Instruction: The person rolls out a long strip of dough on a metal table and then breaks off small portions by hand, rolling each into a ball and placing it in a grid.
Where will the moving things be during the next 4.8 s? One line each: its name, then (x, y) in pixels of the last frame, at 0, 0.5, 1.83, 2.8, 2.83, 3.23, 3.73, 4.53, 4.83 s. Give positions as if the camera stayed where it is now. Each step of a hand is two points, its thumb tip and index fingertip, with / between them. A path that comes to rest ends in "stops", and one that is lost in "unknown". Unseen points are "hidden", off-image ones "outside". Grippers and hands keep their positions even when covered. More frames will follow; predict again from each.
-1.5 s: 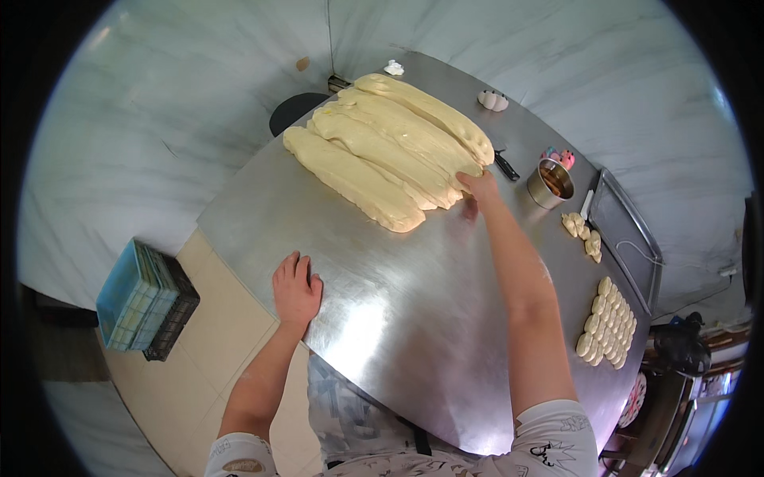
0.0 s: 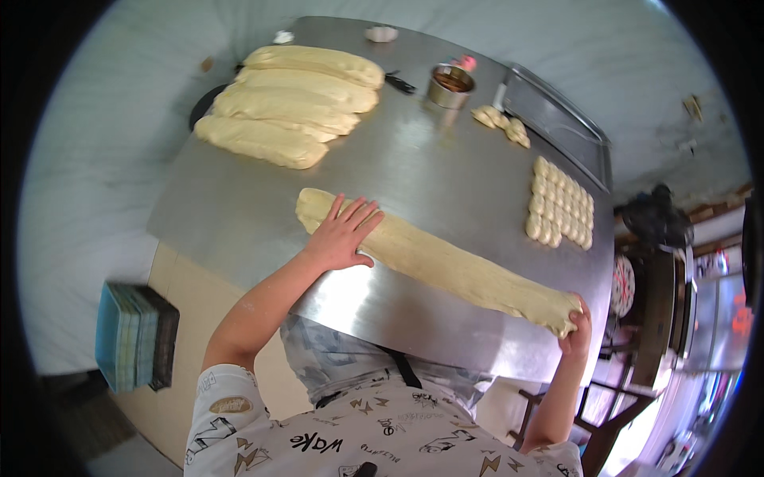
long dough strip: (439, 262) (434, 263) (430, 282) (389, 236) (390, 237) (409, 241) (434, 256) (421, 249) (409, 245)
left hand: (370, 265)/(381, 215) (398, 267)/(412, 230) (345, 232)/(352, 200) (236, 187)/(225, 164) (237, 189)/(227, 163) (472, 302)/(485, 265) (473, 294)/(475, 268) (487, 302)/(477, 282) (451, 285)/(445, 258)
right hand: (564, 310)/(561, 290) (446, 297)/(459, 265) (480, 341)/(488, 318) (461, 301)/(475, 264) (460, 302)/(475, 264) (470, 298)/(477, 266) (509, 313)/(524, 291) (513, 291)/(530, 281) (517, 299)/(533, 283)

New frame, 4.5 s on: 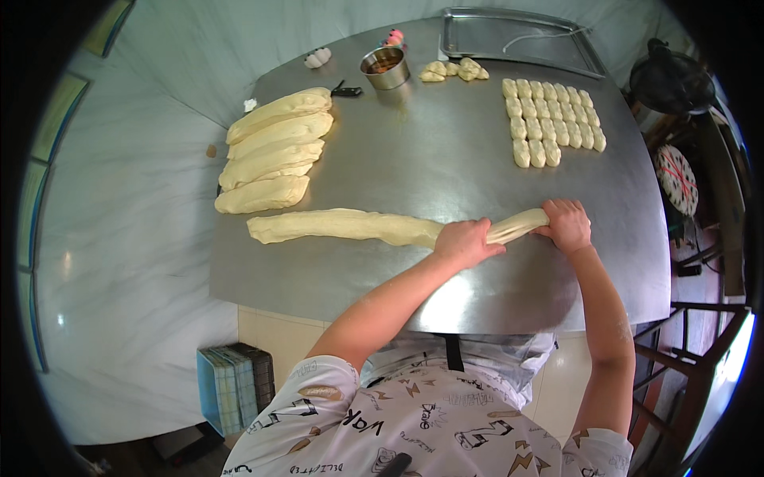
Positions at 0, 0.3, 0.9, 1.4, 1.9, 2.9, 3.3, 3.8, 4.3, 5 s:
long dough strip: (400, 229) (392, 230) (378, 245) (370, 235) (375, 236) (382, 235) (384, 234) (386, 233) (388, 233) (392, 230)
small dough portion: hidden hidden hidden hidden hidden hidden hidden (565, 197) (561, 154) (567, 153)
left hand: (500, 254)/(484, 237) (459, 251)/(441, 227) (376, 261)/(354, 244) (487, 248)/(488, 203) (506, 233)/(497, 208) (507, 219)/(503, 202) (508, 216)/(503, 209) (519, 212)/(505, 187) (494, 228)/(482, 200) (512, 237)/(509, 205)
right hand: (534, 232)/(547, 214) (544, 238)/(554, 214) (515, 237)/(527, 215) (500, 237)/(508, 214) (509, 201)/(510, 198) (508, 190)/(506, 202) (514, 194)/(510, 205) (566, 182)/(554, 177) (556, 142)/(560, 149) (509, 199)/(507, 208)

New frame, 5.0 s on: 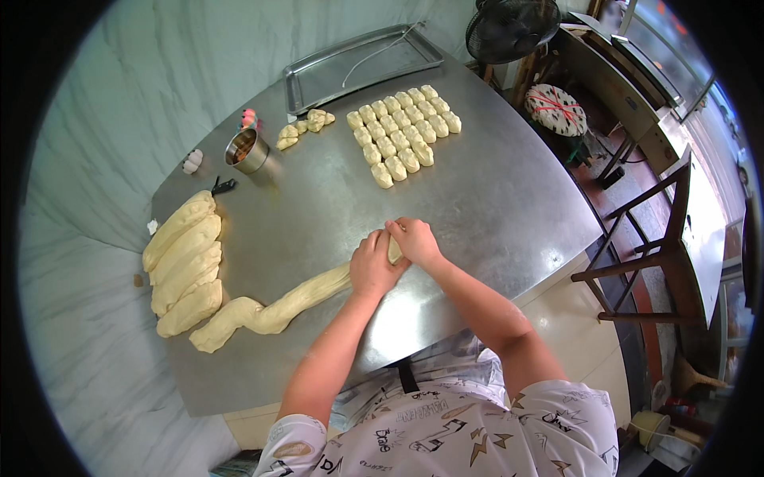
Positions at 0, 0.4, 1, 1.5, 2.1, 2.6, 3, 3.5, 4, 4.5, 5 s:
long dough strip: (298, 298) (295, 303) (292, 304) (295, 301) (292, 300) (285, 306) (282, 307) (288, 303) stops
left hand: (407, 254)/(390, 228) (393, 240)/(381, 230) (395, 236)/(381, 231) (386, 262)/(361, 240) (398, 251)/(377, 224) (387, 236)/(374, 227) (378, 236)/(371, 236) (375, 263)/(350, 239) (376, 243)/(356, 222) (378, 242)/(364, 234) (378, 232)/(369, 231)
right hand: (388, 222)/(392, 230) (375, 220)/(379, 234) (371, 253)/(370, 249) (433, 139)/(438, 142) (374, 220)/(378, 227) (370, 218)/(375, 231) (356, 254)/(364, 249) (449, 131)/(452, 132) (370, 205)/(379, 207) (358, 223)/(361, 233) (365, 230)/(367, 232)

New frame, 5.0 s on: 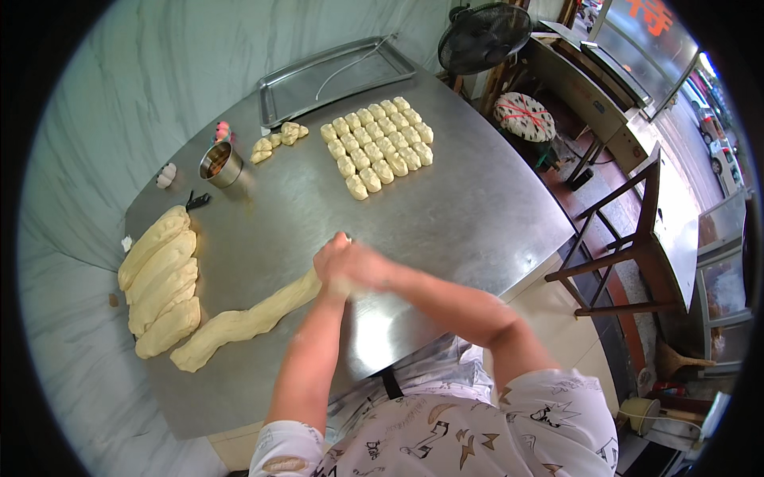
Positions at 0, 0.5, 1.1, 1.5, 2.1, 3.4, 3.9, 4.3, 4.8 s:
left hand: (353, 244)/(343, 243) (345, 275)/(321, 252) (344, 259)/(327, 241) (351, 262)/(334, 245) (349, 256)/(343, 256) (350, 267)/(334, 247) (343, 254)/(330, 246) (338, 256)/(327, 252) (337, 277)/(315, 255)
right hand: (341, 242)/(342, 244) (442, 140)/(438, 138) (345, 224)/(352, 219) (333, 240)/(335, 247) (339, 248)/(345, 252) (333, 242)/(336, 249) (326, 237)/(332, 248) (323, 315)/(318, 313) (374, 192)/(383, 193)

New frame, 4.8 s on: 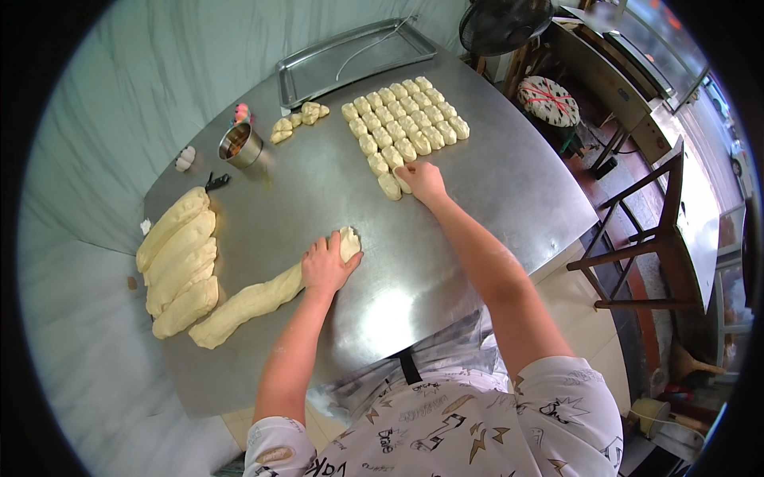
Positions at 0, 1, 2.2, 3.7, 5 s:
left hand: (358, 255)/(336, 234) (367, 235)/(352, 227) (349, 242)/(331, 228) (361, 254)/(331, 231) (369, 236)/(352, 227)
right hand: (396, 170)/(405, 172) (346, 218)/(351, 229) (403, 155)/(417, 153) (434, 165)/(430, 159) (349, 219)/(354, 231)

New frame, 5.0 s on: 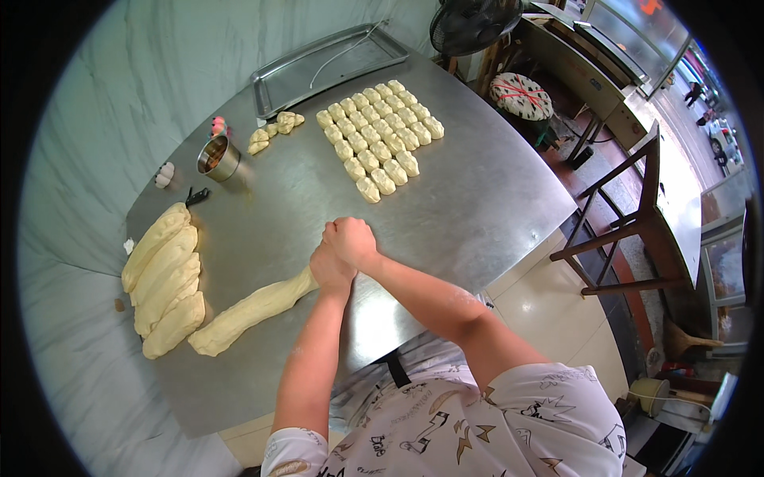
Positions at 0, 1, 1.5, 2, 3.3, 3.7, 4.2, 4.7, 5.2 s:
small dough portion: hidden hidden hidden hidden hidden hidden hidden (412, 189) (445, 148)
left hand: (351, 241)/(334, 233) (343, 264)/(319, 246) (361, 251)/(339, 229) (346, 241)/(332, 234) (333, 244)/(314, 233) (359, 247)/(338, 233) (351, 238)/(339, 234) (344, 243)/(314, 227) (343, 259)/(319, 244)
right hand: (330, 225)/(336, 236) (413, 149)/(419, 153) (336, 227)/(342, 232) (326, 223)/(330, 235) (400, 150)/(414, 140) (334, 224)/(339, 233) (336, 222)/(341, 231) (403, 173)/(397, 174) (438, 138)/(443, 141)

